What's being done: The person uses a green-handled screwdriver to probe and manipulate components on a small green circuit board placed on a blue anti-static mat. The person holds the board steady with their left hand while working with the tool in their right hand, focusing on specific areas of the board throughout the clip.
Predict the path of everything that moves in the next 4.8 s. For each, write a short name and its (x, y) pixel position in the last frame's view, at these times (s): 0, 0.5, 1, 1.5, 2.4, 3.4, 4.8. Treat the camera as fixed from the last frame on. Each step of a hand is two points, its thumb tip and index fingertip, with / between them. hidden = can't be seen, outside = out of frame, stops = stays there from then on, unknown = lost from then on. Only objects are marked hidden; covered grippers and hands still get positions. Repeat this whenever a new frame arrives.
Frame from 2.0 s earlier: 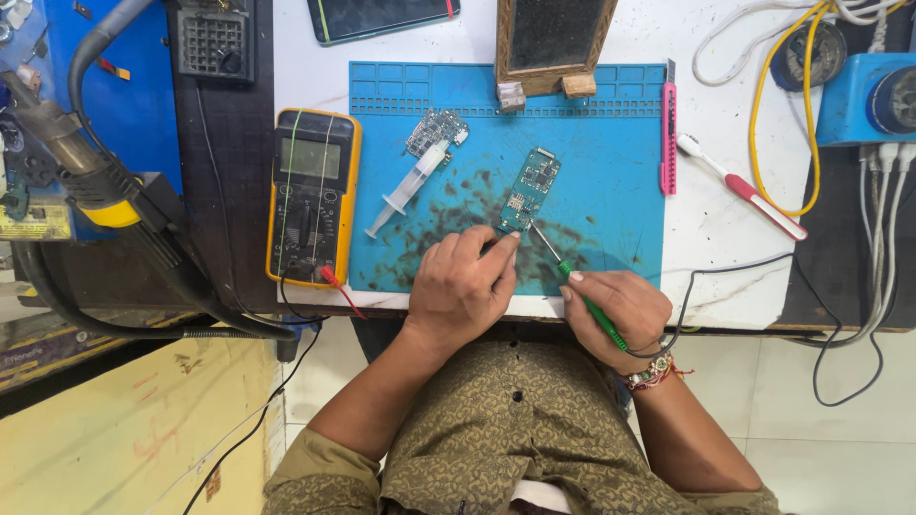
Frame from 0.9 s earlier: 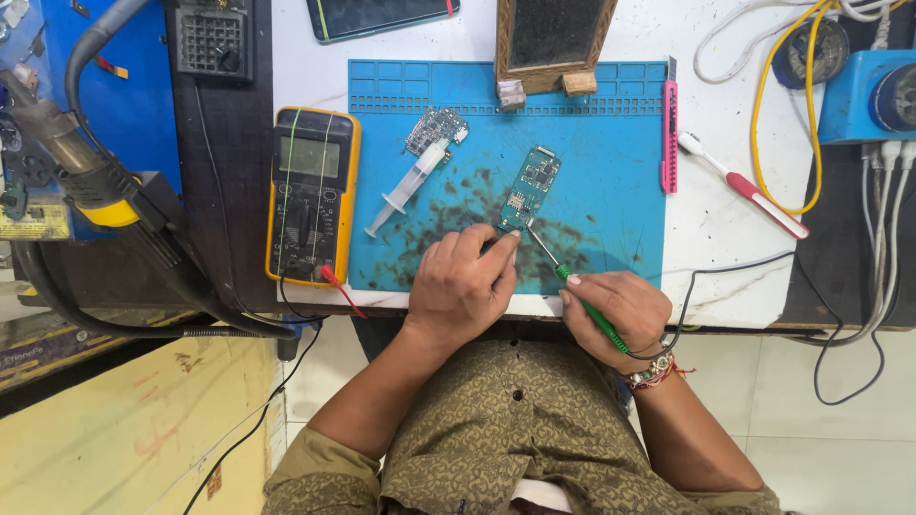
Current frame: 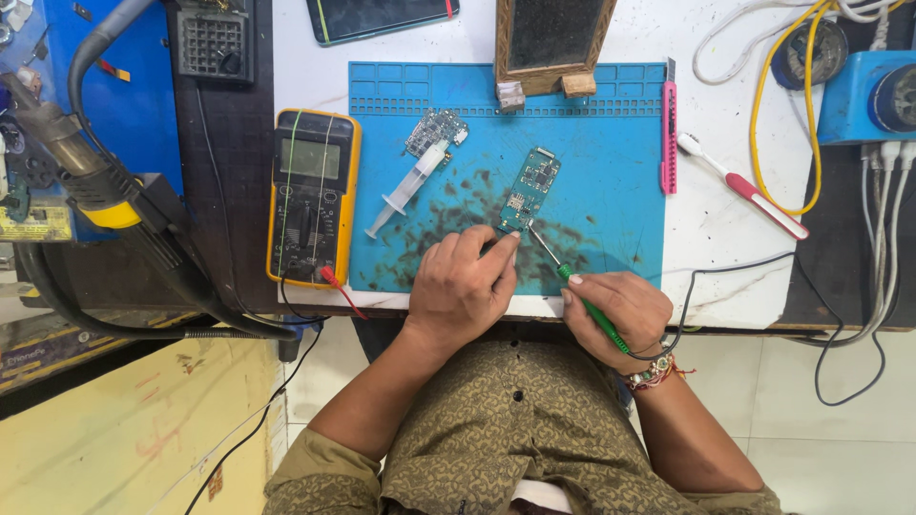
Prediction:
left hand: (510, 258)/(515, 236) (510, 258)/(515, 236) (511, 258)/(516, 236) (511, 258)/(516, 236) (510, 258)/(515, 236) (513, 252)/(501, 207) (520, 270)/(520, 242)

